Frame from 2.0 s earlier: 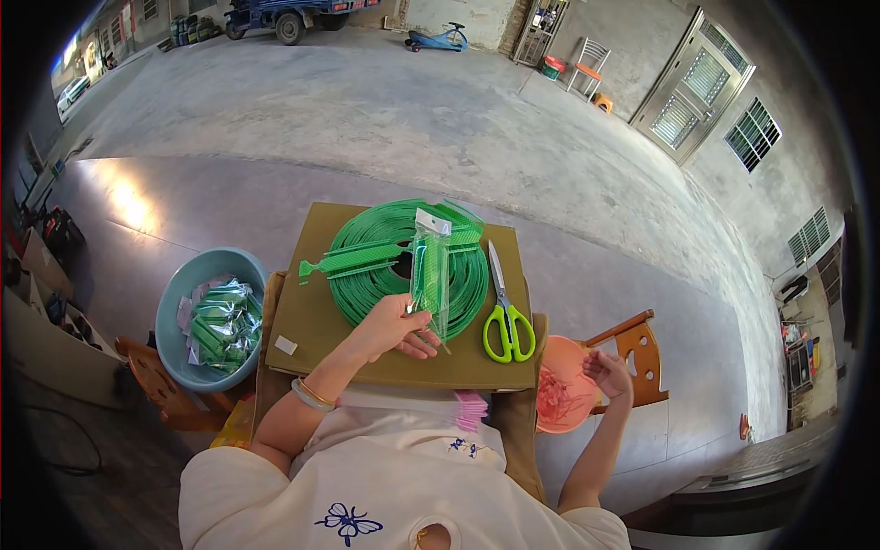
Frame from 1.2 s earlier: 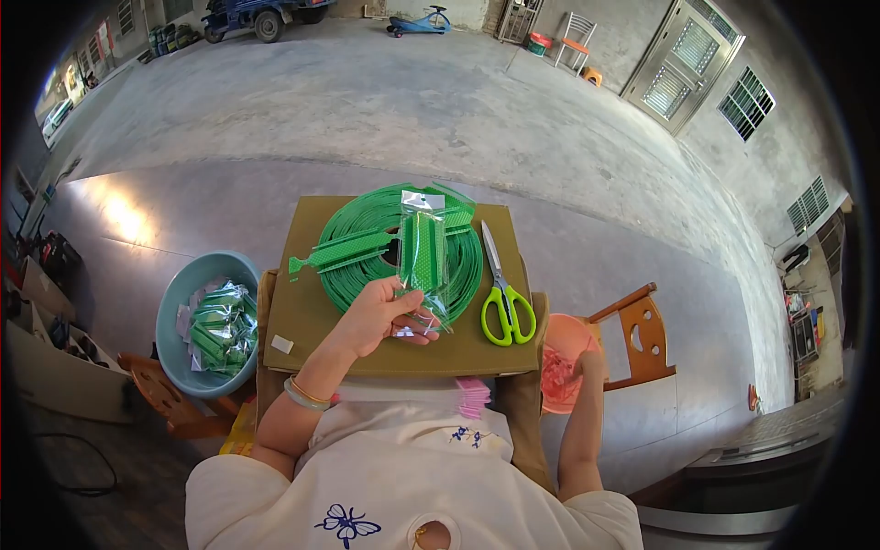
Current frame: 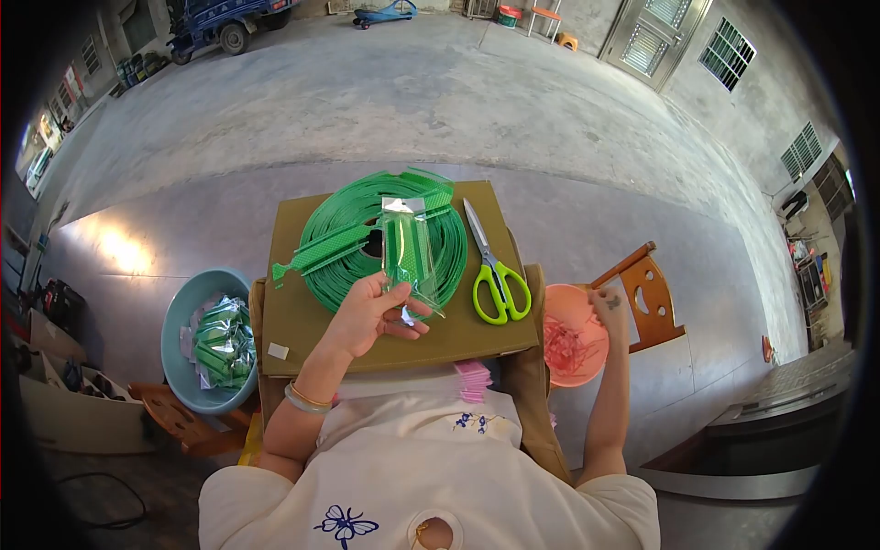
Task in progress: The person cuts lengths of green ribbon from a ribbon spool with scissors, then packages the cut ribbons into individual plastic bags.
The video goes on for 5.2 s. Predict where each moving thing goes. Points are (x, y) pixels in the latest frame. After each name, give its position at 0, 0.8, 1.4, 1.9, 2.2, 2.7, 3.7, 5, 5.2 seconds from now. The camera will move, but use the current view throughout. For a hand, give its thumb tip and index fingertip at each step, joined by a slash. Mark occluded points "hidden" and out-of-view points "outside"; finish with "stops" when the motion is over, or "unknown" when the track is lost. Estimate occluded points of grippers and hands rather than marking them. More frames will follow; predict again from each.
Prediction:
clear bag packed with green ribbon: (408, 253) (424, 254) (428, 253) (426, 252) (426, 253) (425, 253) (396, 214) hidden hidden
length of green dotted ribbon: (330, 249) (330, 249) (330, 249) (330, 249) (330, 249) (330, 249) (330, 249) (346, 234) (362, 212)
left hand: (406, 285)/(413, 288) (419, 305)/(424, 289) (412, 298)/(407, 296) (413, 297)/(404, 302) (415, 297)/(404, 303) (413, 296)/(404, 303) (392, 278)/(395, 275) (422, 206)/(407, 191) (401, 176)/(388, 176)
right hand: (586, 297)/(593, 299) (444, 294)/(442, 281) (446, 302)/(451, 298) (443, 298)/(450, 304) (443, 299)/(452, 306) (445, 300)/(444, 295) (424, 272)/(424, 278) (499, 244)/(503, 247) (494, 268)/(505, 272)

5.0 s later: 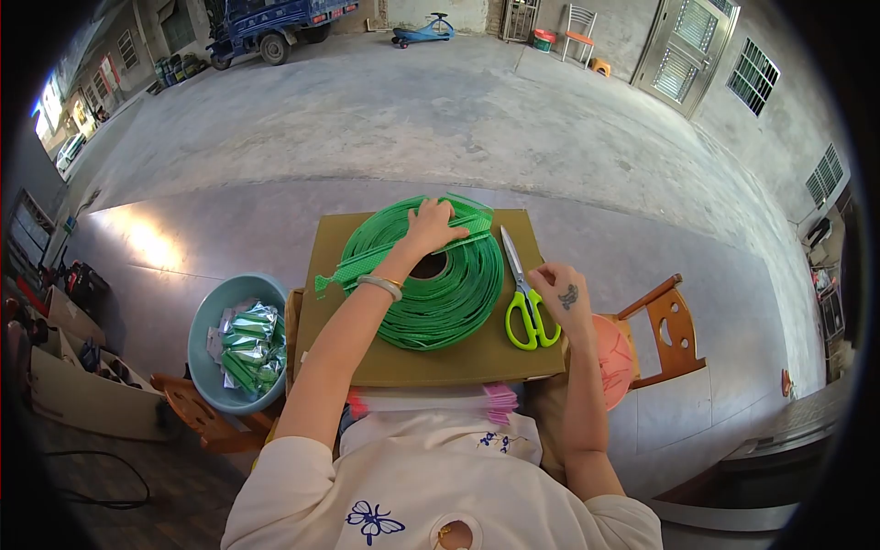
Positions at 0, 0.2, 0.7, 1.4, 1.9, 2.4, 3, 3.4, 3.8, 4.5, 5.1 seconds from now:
green-handled scissors: (524, 293) (524, 293) (524, 293) (524, 293) (524, 293) (524, 293) (555, 284) (501, 321) (488, 313) (511, 295) (529, 290)
length of green dotted ribbon: (385, 253) (404, 233) (271, 274) (314, 314) (302, 352) (332, 362) (378, 312) (366, 326) (369, 333) (366, 335) (337, 233)
left hand: (462, 231)/(447, 215) (444, 201)/(431, 200) (236, 266)/(212, 246) (403, 366)/(400, 359) (330, 355)/(324, 325) (459, 372)/(441, 363) (447, 233)/(445, 243) (427, 238)/(427, 246) (438, 253)/(438, 261) (429, 252)/(429, 261) (372, 189)/(381, 192)
right hand: (534, 273)/(538, 276) (528, 295)/(538, 299) (525, 301)/(544, 306) (515, 315)/(541, 312) (515, 319)/(540, 311) (515, 319)/(540, 311) (568, 311)/(533, 315) (529, 349)/(496, 359) (501, 339)/(484, 351) (506, 318)/(505, 331) (529, 307)/(543, 293)

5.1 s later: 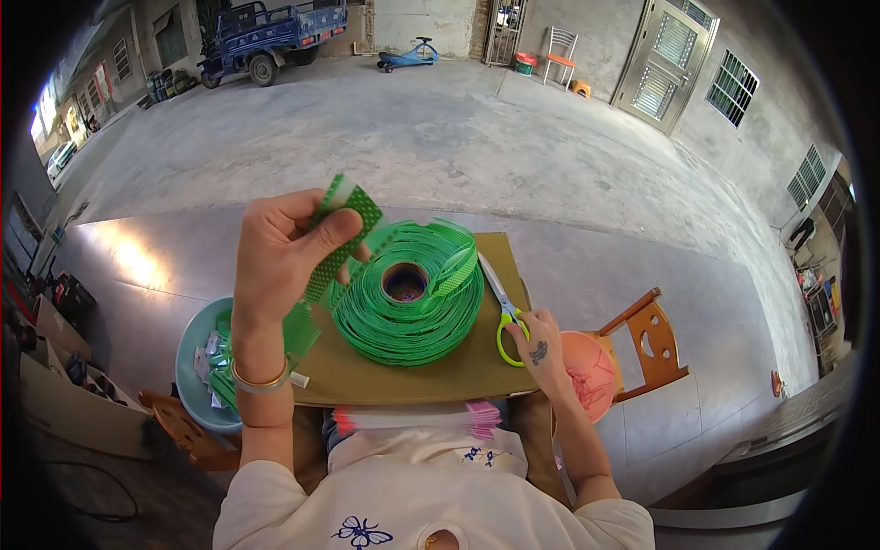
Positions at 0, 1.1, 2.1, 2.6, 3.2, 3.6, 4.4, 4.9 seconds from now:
length of green dotted ribbon: (330, 254) (365, 231) (433, 253) (507, 244) (438, 235) (431, 236) (509, 233) (457, 233)
left hand: (360, 216)/(367, 219) (312, 262)/(317, 262) (494, 197)/(488, 190) (381, 313)/(398, 309) (473, 197)/(472, 186) (468, 179)/(459, 174) (371, 272)/(371, 268) (500, 170)/(491, 177)
right hand: (508, 325)/(521, 312) (480, 184)/(469, 190) (467, 239)/(417, 189) (628, 189)/(620, 180) (528, 201)/(444, 170) (437, 201)/(401, 203) (558, 195)/(551, 185) (535, 195)/(432, 184)

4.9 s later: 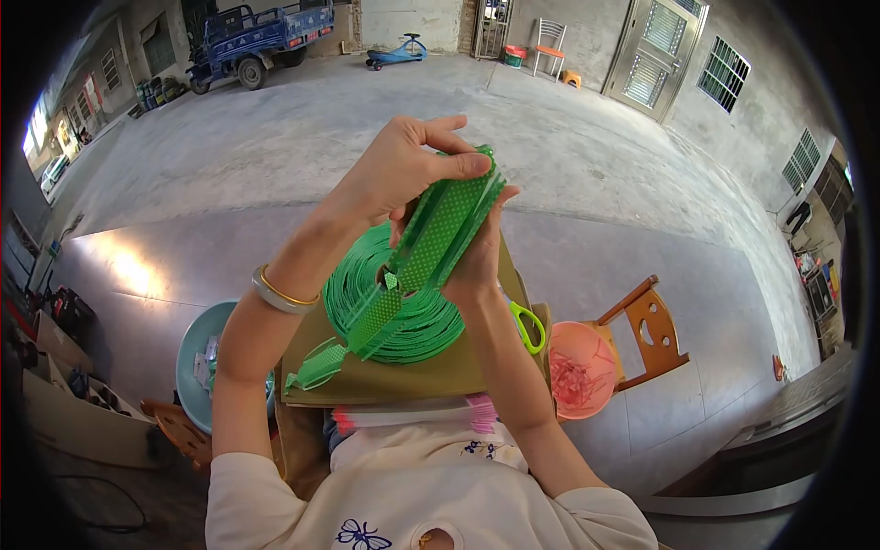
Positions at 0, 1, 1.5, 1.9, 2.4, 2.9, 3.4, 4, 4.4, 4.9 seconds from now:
length of green dotted ribbon: (444, 227) (489, 215) (526, 238) (465, 276) (427, 317) (429, 324) (417, 288) (412, 348) (450, 277) (438, 298)
left hand: (485, 161)/(476, 169) (465, 343)/(472, 307) (384, 351)/(396, 344) (420, 342)/(431, 320) (423, 268)/(427, 256) (411, 284)/(410, 276) (384, 264)/(393, 253) (397, 303)/(409, 280) (381, 291)/(392, 264) (411, 346)/(428, 341)
right hand: (523, 185)/(417, 179) (501, 177)/(494, 175) (564, 192)/(560, 188) (476, 241)/(456, 244) (468, 262)/(393, 287) (409, 347)/(392, 343) (435, 309)/(423, 268) (416, 329)/(407, 300) (454, 274)/(427, 274) (447, 282)/(412, 280)

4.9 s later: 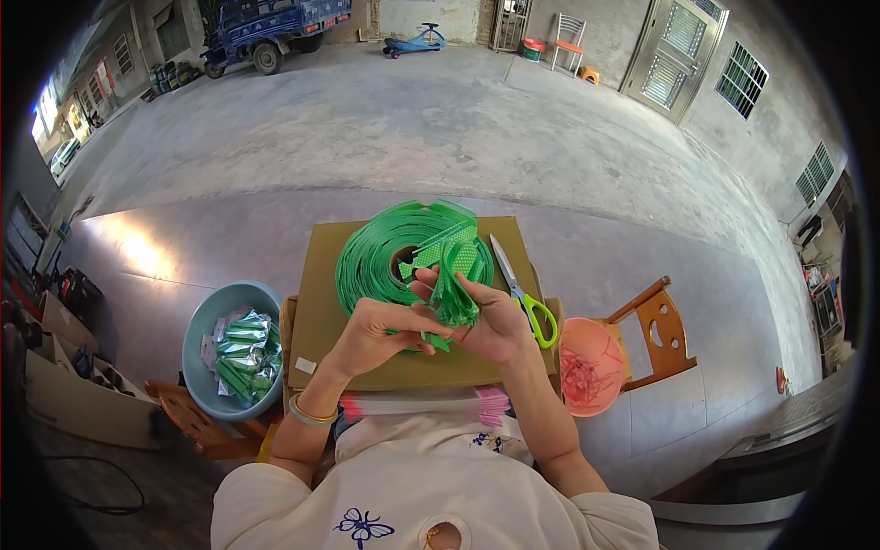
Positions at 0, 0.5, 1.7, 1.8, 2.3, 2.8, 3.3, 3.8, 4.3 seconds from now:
length of green dotted ribbon: (455, 286) (462, 275) (429, 306) (429, 308) (428, 300) (513, 256) (525, 264) (480, 235) (425, 308)
clear plastic bag with white header: hidden hidden hidden hidden hidden (431, 401) (425, 313) (442, 247) (367, 249)
left hand: (426, 334)/(444, 330) (431, 319)/(433, 315) (395, 268)/(406, 248) (396, 271)/(406, 256) (401, 273)/(400, 257) (447, 409)/(448, 406) (424, 307)/(429, 309) (399, 305)/(418, 271) (371, 262)/(372, 242)
right hand: (465, 270)/(429, 267) (469, 268)/(440, 259) (430, 306)/(414, 324) (429, 310)/(417, 329) (430, 305)/(428, 322) (510, 257)/(493, 274) (517, 269)/(495, 282) (477, 229)/(463, 243) (427, 307)/(424, 333)

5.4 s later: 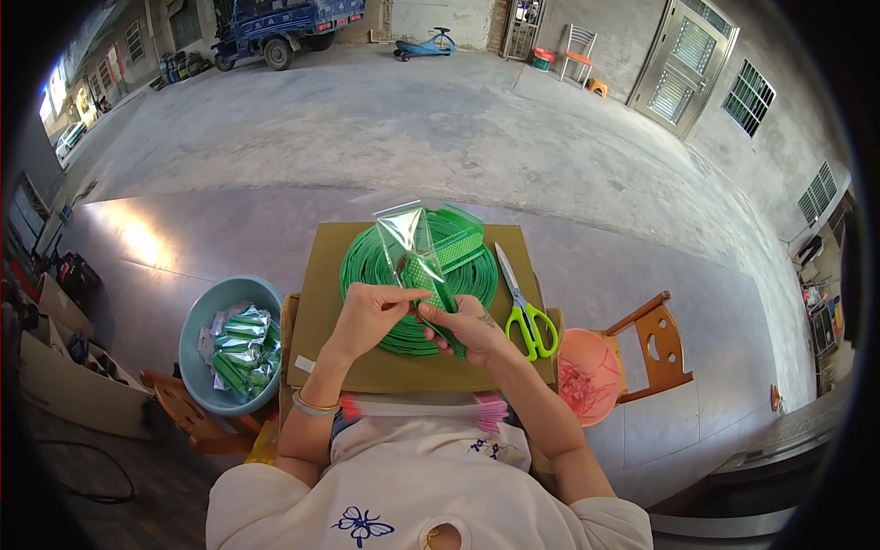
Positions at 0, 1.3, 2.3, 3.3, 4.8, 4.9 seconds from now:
length of green dotted ribbon: (435, 300) (404, 278) (386, 266) (394, 263) stops
clear plastic bag with white header: (410, 247) (386, 262) (382, 262) (393, 262) stops
left hand: (404, 303)/(426, 292) (419, 310)/(423, 276) (417, 307)/(398, 273) (415, 304)/(401, 270) stops
right hand: (419, 306)/(420, 318) (439, 316)/(431, 296) (431, 316)/(433, 306) (581, 356)/(584, 360) (600, 352)/(596, 351) (590, 362)/(591, 361)

